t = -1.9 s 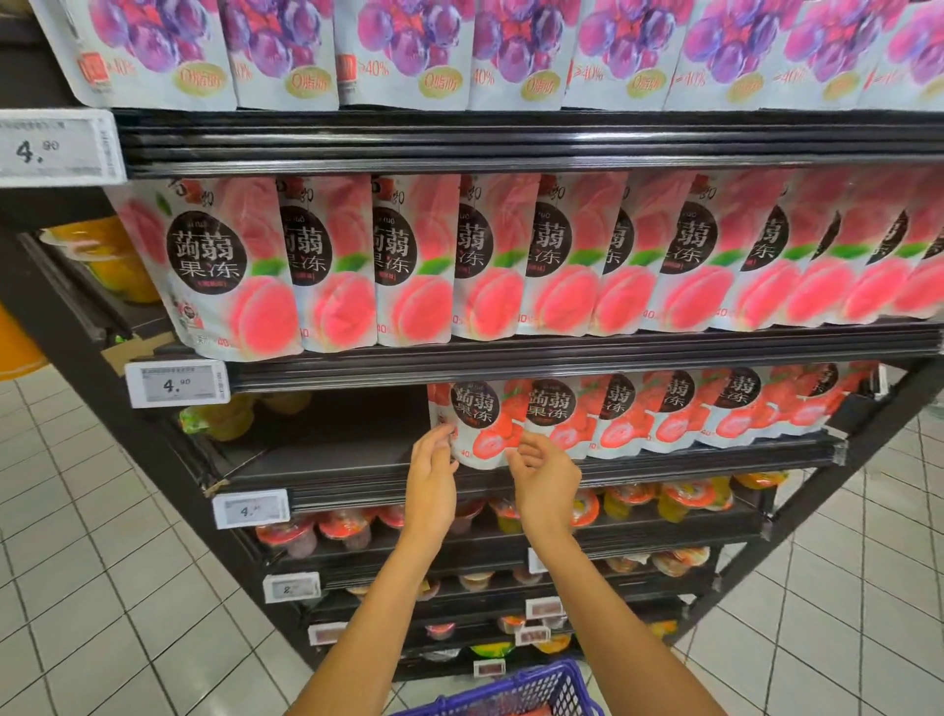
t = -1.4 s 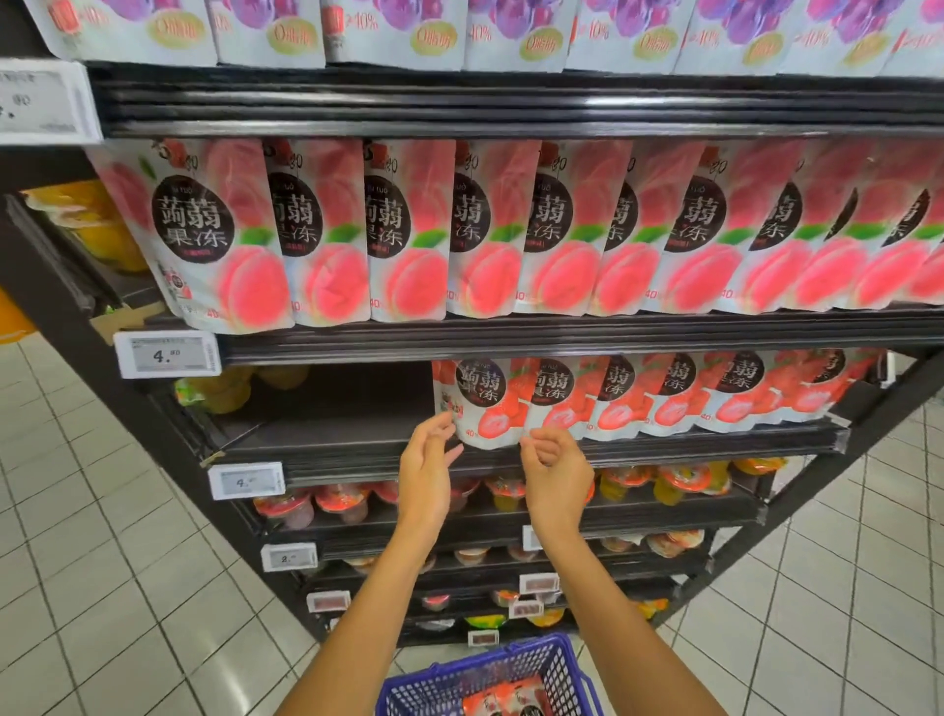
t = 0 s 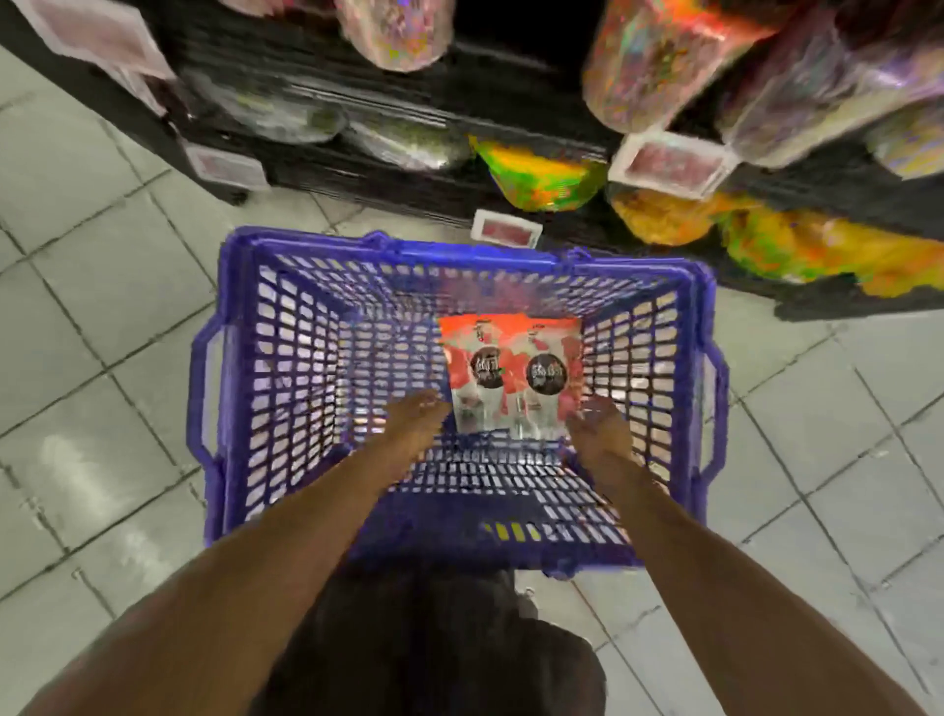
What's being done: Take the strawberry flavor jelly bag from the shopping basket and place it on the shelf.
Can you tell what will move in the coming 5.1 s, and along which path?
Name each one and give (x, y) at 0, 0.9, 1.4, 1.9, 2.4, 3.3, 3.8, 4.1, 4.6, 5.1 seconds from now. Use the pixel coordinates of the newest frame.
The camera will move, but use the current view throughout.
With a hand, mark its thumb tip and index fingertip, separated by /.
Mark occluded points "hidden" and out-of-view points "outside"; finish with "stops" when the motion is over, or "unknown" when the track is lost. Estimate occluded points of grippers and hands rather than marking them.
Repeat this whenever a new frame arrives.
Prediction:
strawberry jelly bag: (474, 373) (452, 448) hidden hidden hidden hidden hidden hidden hidden hidden
strawberry jelly bag: (543, 376) (518, 423) outside hidden hidden hidden hidden hidden hidden hidden
left hand: (443, 407)/(446, 409) (467, 455)/(461, 445) unknown
right hand: (567, 425)/(566, 423) (552, 450)/(552, 426) unknown

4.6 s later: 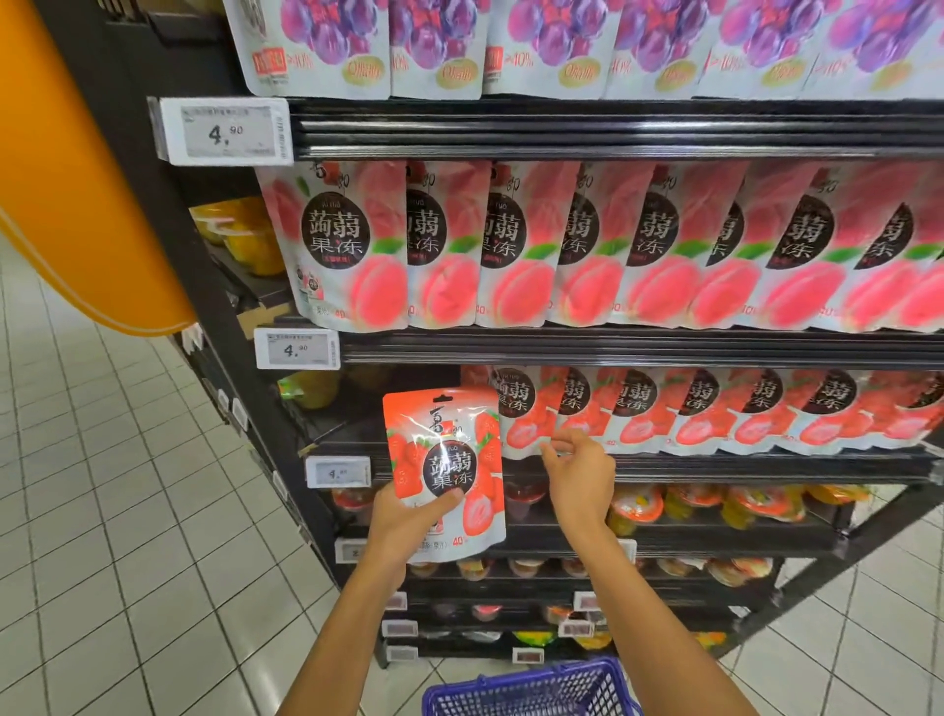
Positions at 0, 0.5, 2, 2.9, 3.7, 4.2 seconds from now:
strawberry jelly bag: (445, 472) (450, 457) (445, 405) (458, 406) stops
left hand: (462, 494)/(443, 478) (464, 480)/(448, 461) (440, 455)/(421, 409) (455, 458)/(432, 410) (460, 456)/(434, 409) (454, 461)/(434, 415)
right hand: (546, 440)/(553, 434) (488, 460)/(486, 456) (486, 440)/(484, 437) (504, 439)/(505, 444) (548, 438)/(552, 445) (550, 444)/(555, 450)

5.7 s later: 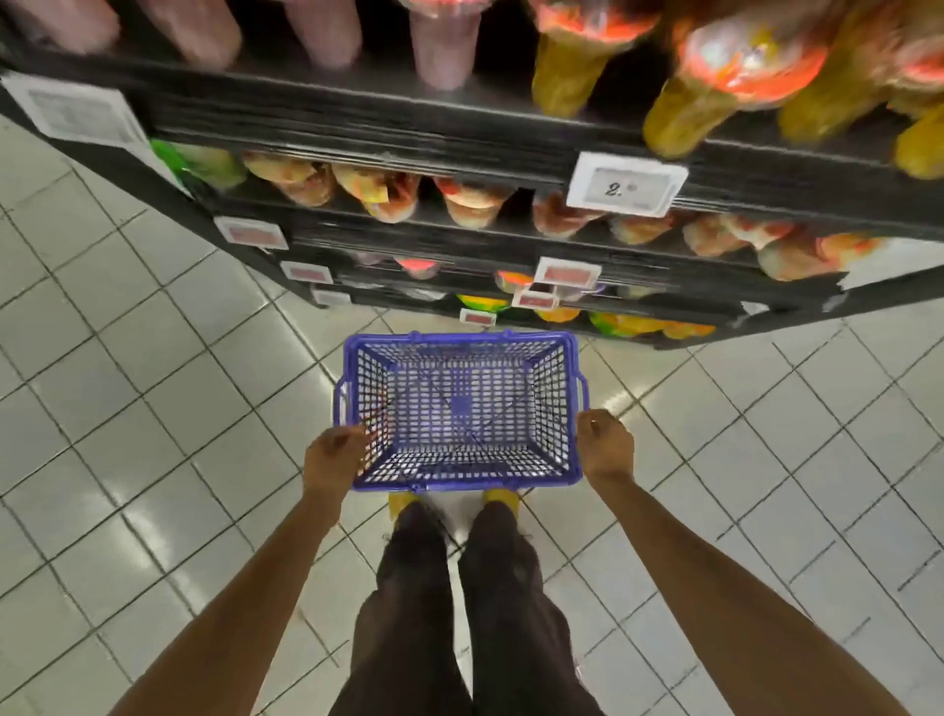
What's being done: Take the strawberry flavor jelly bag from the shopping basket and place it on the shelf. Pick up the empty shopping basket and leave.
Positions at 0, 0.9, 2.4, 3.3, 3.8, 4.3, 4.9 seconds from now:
purple plastic shopping basket: (462, 410) (384, 430) hidden hidden hidden hidden hidden
left hand: (365, 440)/(365, 441) (312, 443)/(281, 430) outside outside outside outside outside
right hand: (584, 415)/(581, 425) (567, 415)/(583, 406) outside outside outside outside outside

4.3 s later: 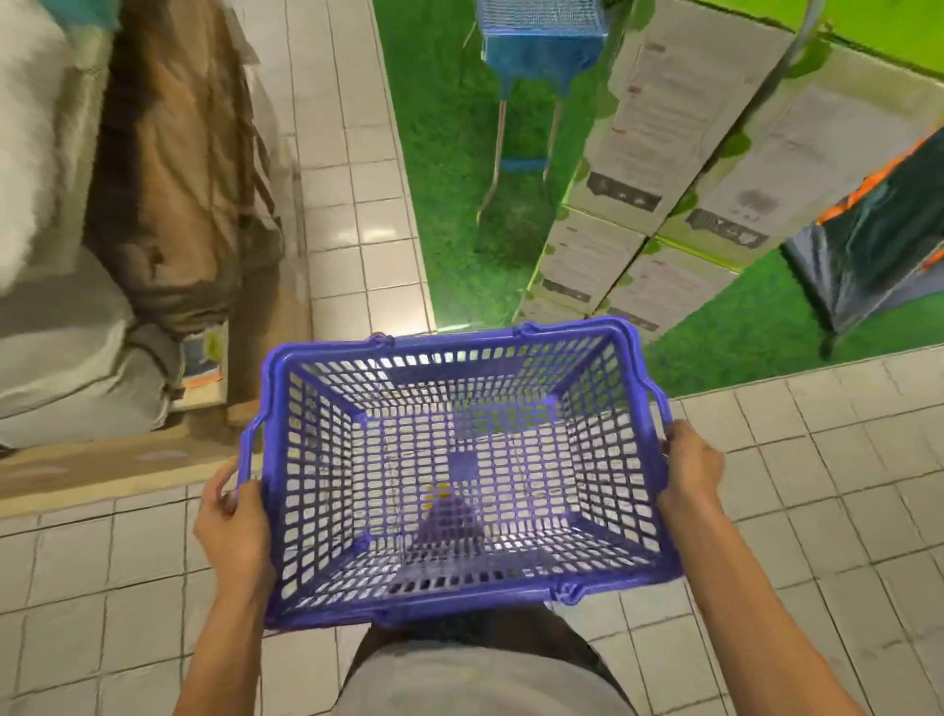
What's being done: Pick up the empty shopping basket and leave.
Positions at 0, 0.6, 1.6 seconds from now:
purple plastic shopping basket: (463, 472) (452, 362) (463, 378)
left hand: (253, 483)/(242, 462) (335, 390)/(329, 390) (388, 402)/(371, 411)
right hand: (666, 424)/(656, 438) (574, 327)/(569, 330) (553, 358)/(549, 363)

